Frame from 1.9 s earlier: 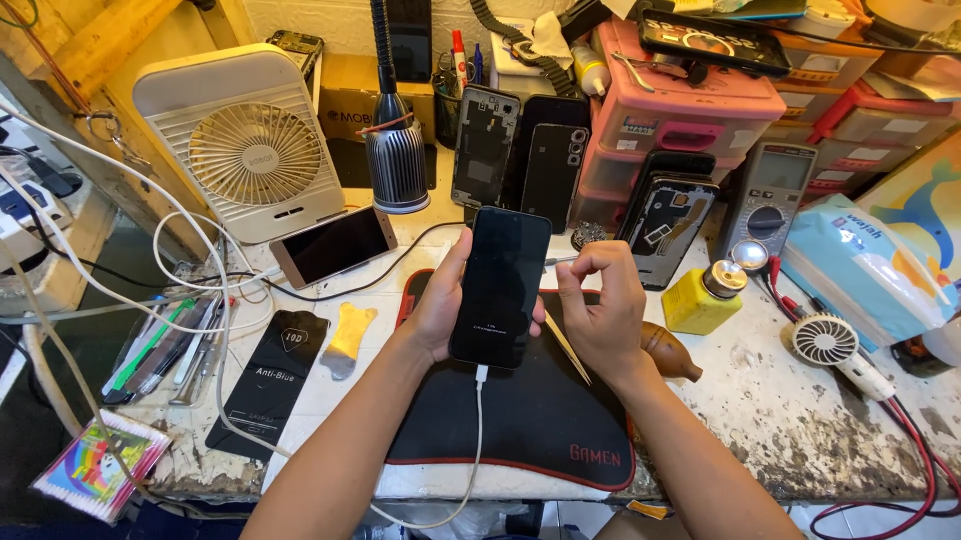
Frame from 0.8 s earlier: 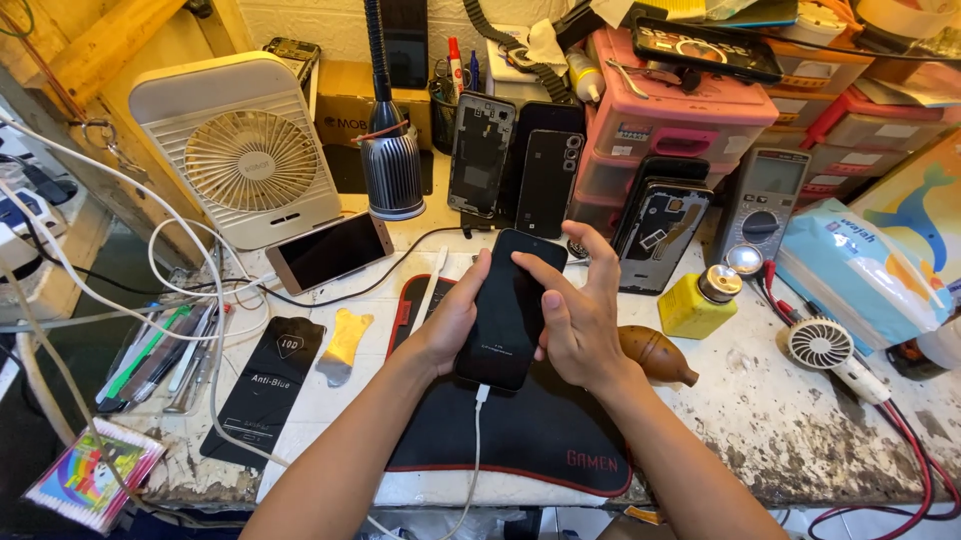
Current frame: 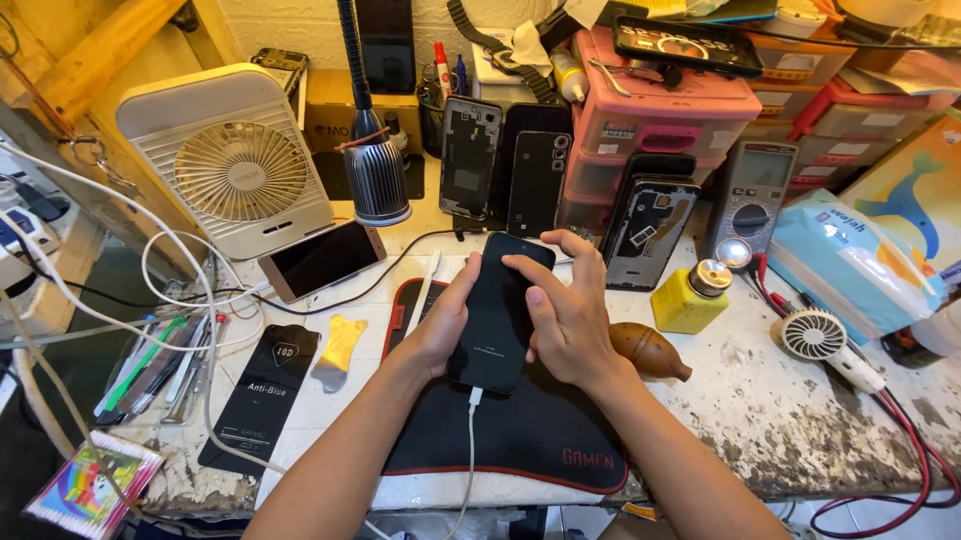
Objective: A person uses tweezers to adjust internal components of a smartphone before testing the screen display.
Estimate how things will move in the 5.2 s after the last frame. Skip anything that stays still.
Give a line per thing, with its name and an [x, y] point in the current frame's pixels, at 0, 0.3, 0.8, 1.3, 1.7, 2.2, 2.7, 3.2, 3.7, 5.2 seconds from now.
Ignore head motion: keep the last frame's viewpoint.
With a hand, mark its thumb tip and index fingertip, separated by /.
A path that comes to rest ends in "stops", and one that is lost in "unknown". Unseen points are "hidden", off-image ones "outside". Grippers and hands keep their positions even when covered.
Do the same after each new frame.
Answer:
black smartphone with exposed back: [500, 312] [495, 311] [492, 301] [471, 282] [463, 276] [457, 272] [470, 276] [492, 278] [515, 311] [503, 307]
left hand: [478, 270]/[531, 279] [474, 265]/[531, 279] [462, 250]/[530, 275] [431, 232]/[509, 254] [421, 231]/[497, 244] [412, 226]/[487, 240] [422, 232]/[501, 247] [451, 238]/[522, 265] [500, 269]/[530, 235] [480, 253]/[549, 306]
right hand: [538, 287]/[508, 265] [538, 286]/[504, 263] [562, 279]/[562, 275] [556, 276]/[548, 312] [512, 314]/[524, 252] [491, 345]/[509, 243] [464, 359]/[514, 232] [464, 354]/[539, 217] [506, 298]/[621, 193] [562, 247]/[640, 193]

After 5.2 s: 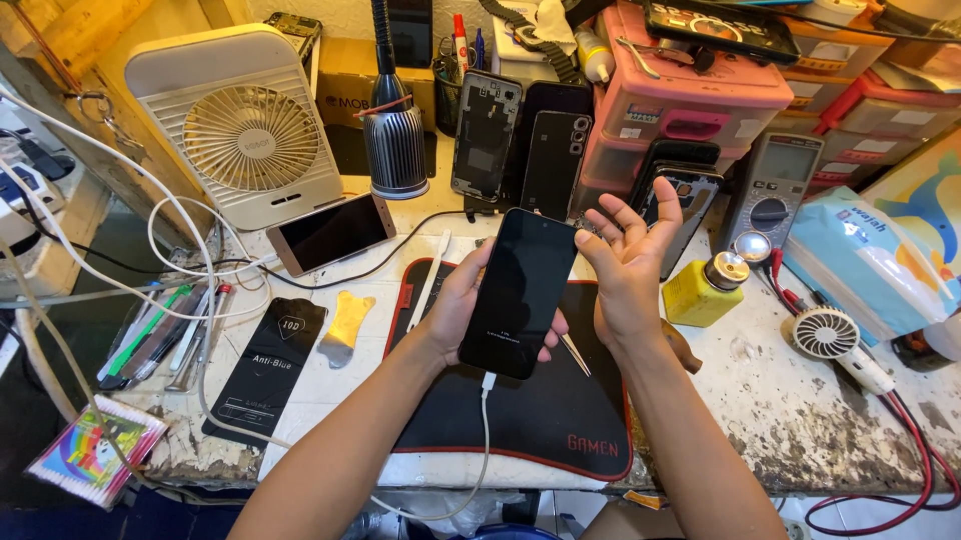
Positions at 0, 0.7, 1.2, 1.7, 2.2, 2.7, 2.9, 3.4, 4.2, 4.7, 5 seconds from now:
black smartphone with exposed back: [518, 293] [504, 275] [488, 264] [470, 252] [454, 243] [450, 241] [455, 242] [466, 247] [514, 275] [534, 303] [511, 280]
left hand: [497, 236]/[564, 293] [476, 226]/[541, 259] [452, 224]/[499, 227] [434, 213]/[477, 211] [417, 203]/[465, 204] [412, 200]/[469, 205] [413, 202]/[476, 208] [411, 210]/[475, 211] [488, 229]/[506, 191] [527, 256]/[554, 226] [488, 230]/[558, 265]
right hand: [580, 234]/[664, 182] [543, 259]/[616, 192] [519, 273]/[587, 199] [503, 287]/[564, 209] [490, 302]/[544, 214] [484, 309]/[533, 221] [479, 317]/[529, 224] [465, 330]/[521, 224] [490, 293]/[585, 199] [579, 219]/[655, 183] [634, 218]/[616, 226]

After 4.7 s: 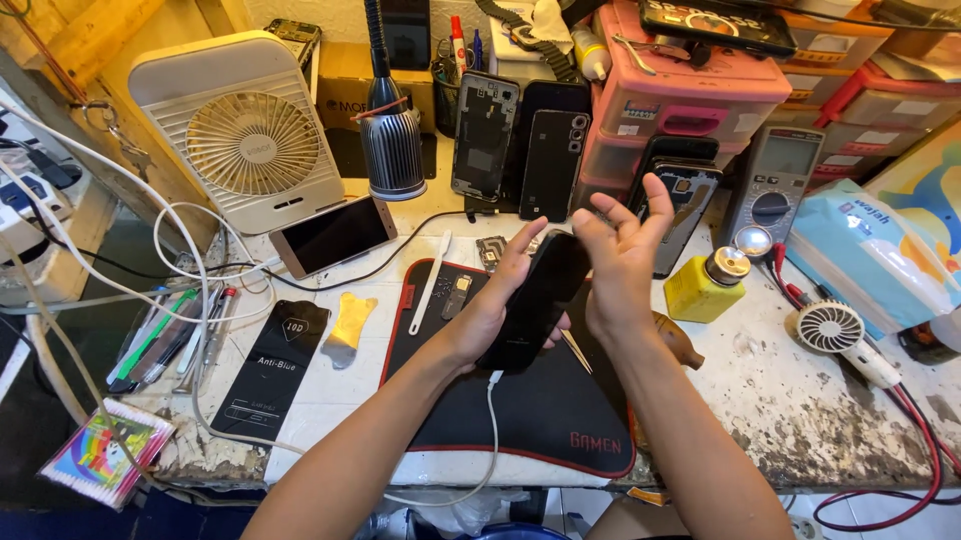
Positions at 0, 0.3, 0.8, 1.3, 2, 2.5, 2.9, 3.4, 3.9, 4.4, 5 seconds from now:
black smartphone with exposed back: [532, 301] [509, 279] [483, 260] [482, 261] [483, 263] [481, 260] stops
left hand: [523, 254]/[551, 224] [484, 230]/[555, 263] [454, 221]/[499, 231] [445, 227]/[496, 228] [448, 232]/[499, 230] [446, 228]/[501, 230] [442, 227]/[497, 227] stops
right hand: [575, 216]/[650, 179] [630, 215]/[613, 222] [539, 251]/[526, 278] [505, 281]/[503, 295] [502, 280]/[516, 299] [506, 280]/[504, 294] stops

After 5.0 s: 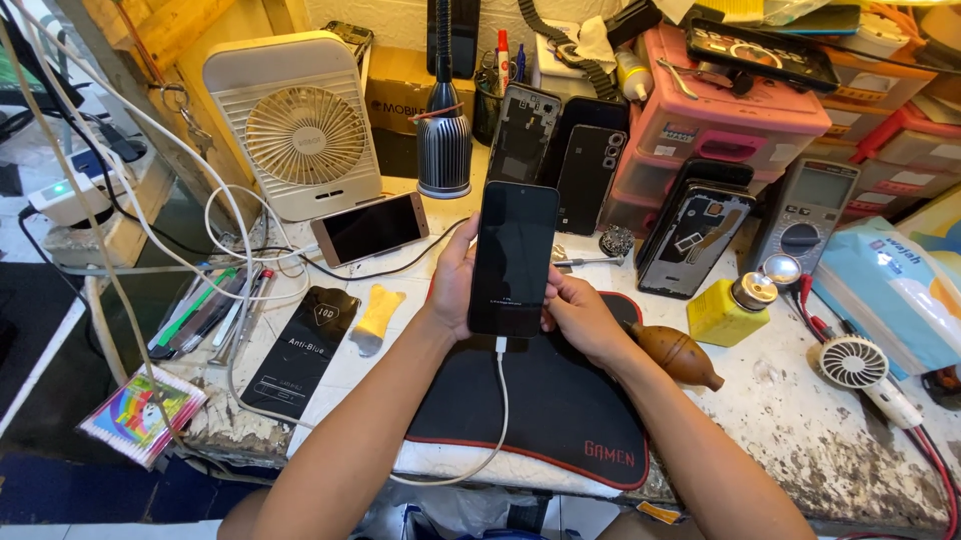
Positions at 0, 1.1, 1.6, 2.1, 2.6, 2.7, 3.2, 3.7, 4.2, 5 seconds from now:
black smartphone with exposed back: [512, 260] [522, 268] [522, 265] [515, 273] [528, 275] [530, 275] [523, 271] [509, 280] [518, 281] [504, 277]
left hand: [480, 229]/[533, 229] [493, 227]/[549, 241] [495, 229]/[547, 237] [488, 218]/[550, 273] [504, 221]/[550, 268] [504, 217]/[553, 265] [491, 215]/[546, 259] [490, 226]/[545, 263] [520, 235]/[508, 257] [514, 249]/[508, 227]
right hand: [535, 288]/[528, 301] [564, 268]/[548, 269] [561, 267]/[549, 280] [562, 263]/[566, 296] [577, 263]/[581, 294] [578, 267]/[581, 295] [563, 294]/[573, 285] [565, 264]/[556, 273] [537, 304]/[527, 280] [542, 294]/[518, 272]

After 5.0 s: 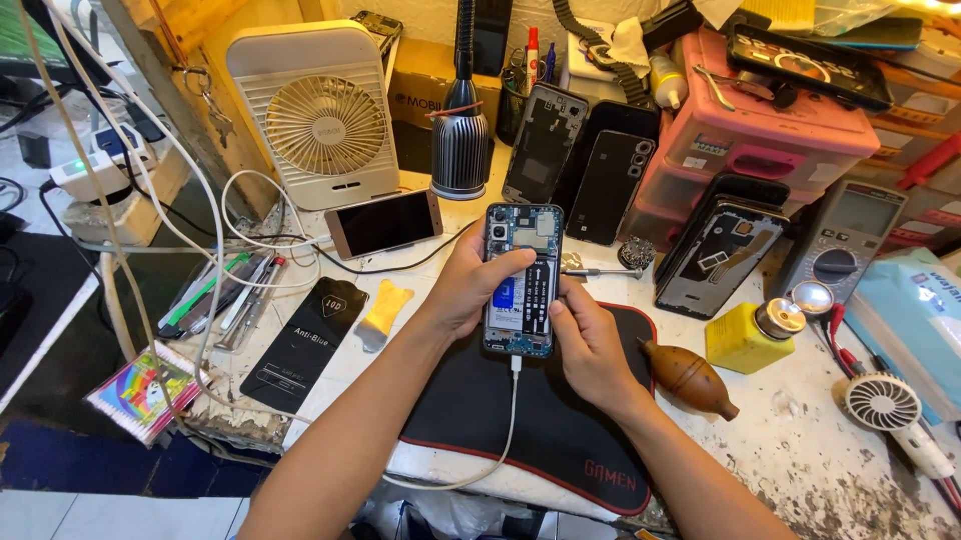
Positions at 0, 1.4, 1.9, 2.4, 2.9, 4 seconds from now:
black smartphone with exposed back: [521, 280] [554, 268] [536, 273] [525, 260] stops
left hand: [533, 252]/[529, 229] [551, 257]/[537, 231] [509, 239]/[520, 252] [509, 224]/[509, 237] [512, 224]/[506, 233] [512, 231]/[510, 238]
right hand: [560, 300]/[536, 276] [558, 296]/[560, 270] [550, 300]/[558, 263] [540, 294]/[531, 286] [536, 294]/[526, 289] [532, 297]/[523, 295]

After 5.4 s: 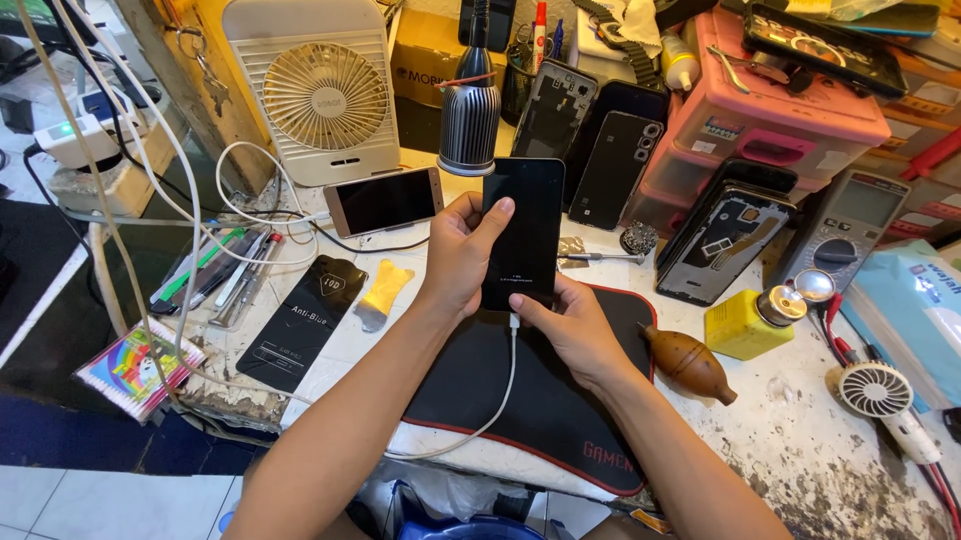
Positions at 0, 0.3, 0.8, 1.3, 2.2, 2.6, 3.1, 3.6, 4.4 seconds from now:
black smartphone with exposed back: [521, 235] [521, 236] [502, 246] [490, 251] [526, 245] stops
left hand: [510, 197]/[506, 209] [508, 197]/[504, 208] [496, 206]/[518, 219] [493, 214]/[509, 222] [515, 204]/[517, 205] [520, 205]/[522, 213] [525, 207]/[529, 217] stops
right hand: [508, 298]/[513, 297] [508, 302]/[512, 298] [569, 288]/[526, 293] [522, 314]/[511, 306] [506, 307]/[505, 291] stops

